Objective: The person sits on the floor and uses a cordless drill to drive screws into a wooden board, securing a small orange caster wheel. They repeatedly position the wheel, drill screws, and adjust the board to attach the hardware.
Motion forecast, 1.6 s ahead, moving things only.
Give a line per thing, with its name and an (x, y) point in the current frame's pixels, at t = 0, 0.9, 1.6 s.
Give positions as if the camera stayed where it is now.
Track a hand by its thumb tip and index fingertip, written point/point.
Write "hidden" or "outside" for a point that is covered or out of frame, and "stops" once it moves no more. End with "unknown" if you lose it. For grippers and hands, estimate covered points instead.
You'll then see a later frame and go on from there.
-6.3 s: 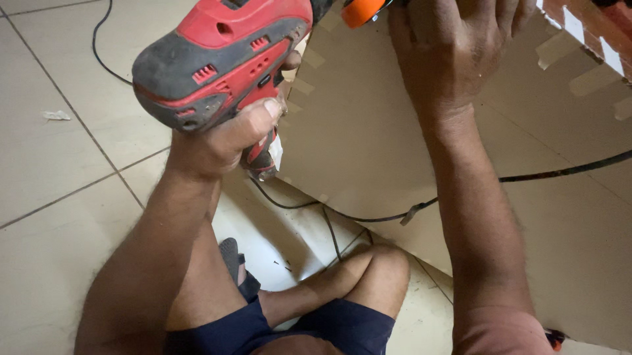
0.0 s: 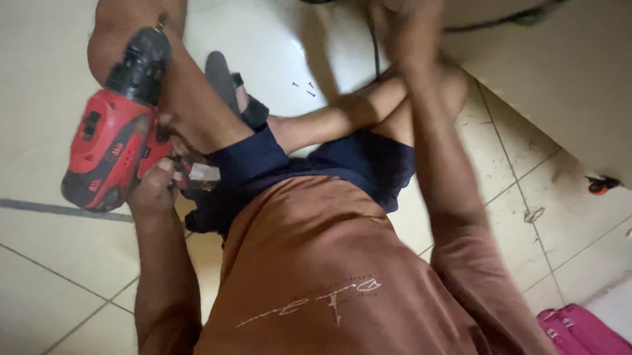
red and black cordless drill: (117, 133) (231, 101) (236, 92)
small black screw: (311, 85) (303, 50) outside
left hand: (169, 157)/(153, 112) (248, 134)/(249, 120) (262, 136)/(276, 87)
right hand: (372, 26)/(372, 11) (306, 47)/(305, 49) outside

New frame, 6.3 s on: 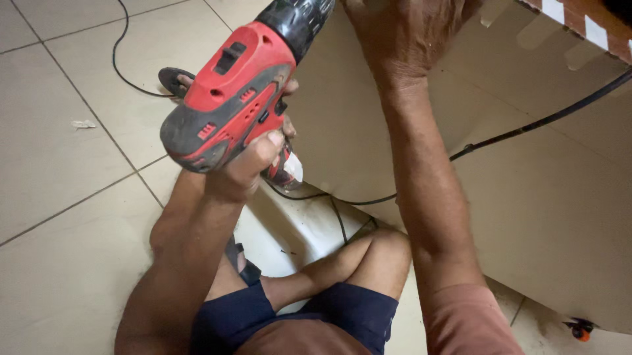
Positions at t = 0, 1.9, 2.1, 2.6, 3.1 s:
red and black cordless drill: (237, 89) (218, 59) (211, 58) (213, 63) (206, 63)
left hand: (274, 138)/(266, 77) (261, 107)/(265, 58) (260, 100)/(263, 51) (261, 99)/(274, 69) (258, 104)/(264, 58)

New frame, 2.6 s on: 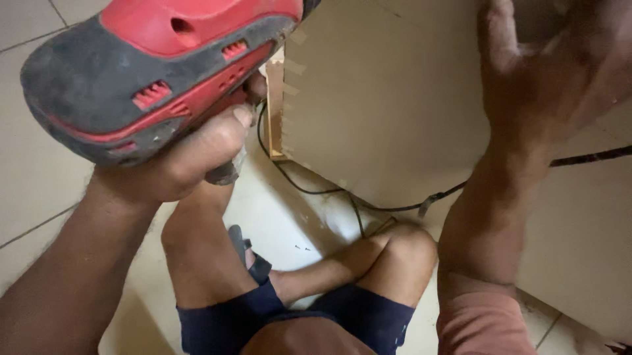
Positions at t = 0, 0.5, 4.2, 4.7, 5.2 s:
red and black cordless drill: (168, 69) (154, 71) (242, 50) (200, 257) (191, 310)
left hand: (237, 114)/(256, 73) (231, 124)/(238, 60) (293, 108)/(298, 50) (214, 275)/(218, 245) (212, 337)/(217, 313)
right hand: (504, 31)/(558, 2) (207, 223)/(243, 113) unknown

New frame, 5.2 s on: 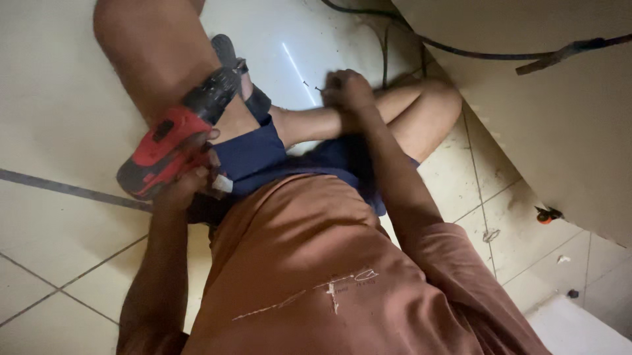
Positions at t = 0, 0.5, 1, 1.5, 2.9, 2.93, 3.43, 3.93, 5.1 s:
red and black cordless drill: (176, 138) (233, 123) (231, 124) (245, 120) (240, 126) (241, 123) outside outside hidden
small black screw: (318, 90) (313, 79) (314, 76) (329, 66) (345, 96) (348, 90) hidden hidden hidden
left hand: (206, 170)/(207, 145) (245, 155)/(249, 149) (247, 154)/(253, 128) (253, 152)/(261, 135) (241, 168)/(257, 142) (244, 166)/(264, 137) outside outside unknown
right hand: (329, 93)/(334, 84) (312, 85)/(313, 87) (314, 76)/(317, 77) (334, 59)/(336, 58) (351, 91)/(352, 83) (354, 82)/(356, 75) unknown

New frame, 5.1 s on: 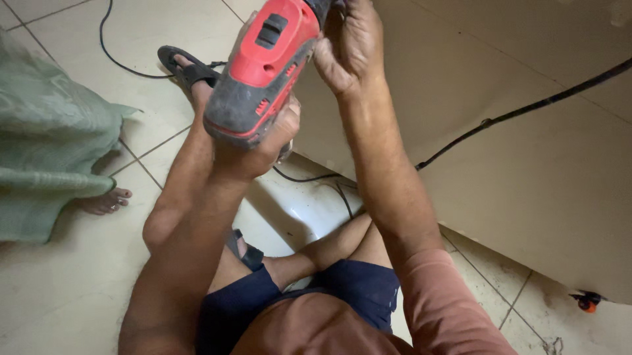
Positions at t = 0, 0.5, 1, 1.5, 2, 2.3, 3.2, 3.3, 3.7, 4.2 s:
red and black cordless drill: (265, 64) (246, 66) (243, 77) (244, 82) (247, 77) (244, 80) (212, 209) (206, 240) (204, 291) (237, 268)
left hand: (291, 111)/(291, 103) (276, 103)/(275, 92) (272, 104)/(273, 86) (262, 100)/(257, 77) (273, 104)/(272, 84) (280, 101)/(282, 83) (247, 223)/(241, 198) (230, 264)/(224, 240) (226, 310)/(219, 295) (248, 289)/(247, 269)

